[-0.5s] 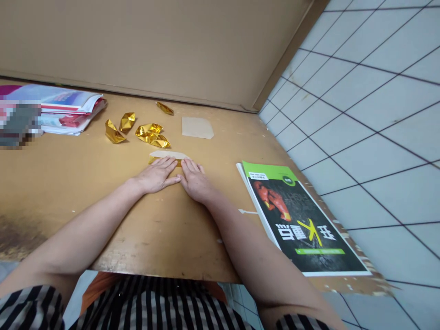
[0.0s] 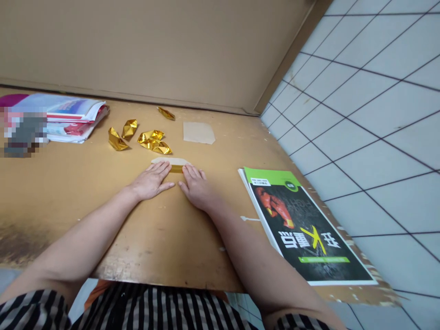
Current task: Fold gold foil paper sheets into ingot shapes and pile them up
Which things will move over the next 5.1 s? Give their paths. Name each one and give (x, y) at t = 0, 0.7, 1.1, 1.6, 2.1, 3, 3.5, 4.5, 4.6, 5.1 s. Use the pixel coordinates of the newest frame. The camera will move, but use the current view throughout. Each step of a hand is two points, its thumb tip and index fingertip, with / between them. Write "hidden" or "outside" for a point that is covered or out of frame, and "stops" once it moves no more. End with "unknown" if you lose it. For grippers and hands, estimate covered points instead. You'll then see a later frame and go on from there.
left hand: (173, 183)/(171, 167) (172, 183)/(170, 168) (169, 185)/(168, 169) (169, 182)/(167, 168) (171, 181)/(171, 170) (170, 180)/(171, 170) (163, 168)/(158, 169) (170, 173)/(178, 173) stops
right hand: (178, 180)/(180, 168) (176, 180)/(177, 169) (175, 181)/(176, 169) (174, 179)/(176, 168) (175, 179)/(177, 167) (179, 177)/(175, 170) (183, 170)/(184, 173) (189, 169)/(185, 170) (189, 169)/(184, 169) (175, 173)/(172, 168)

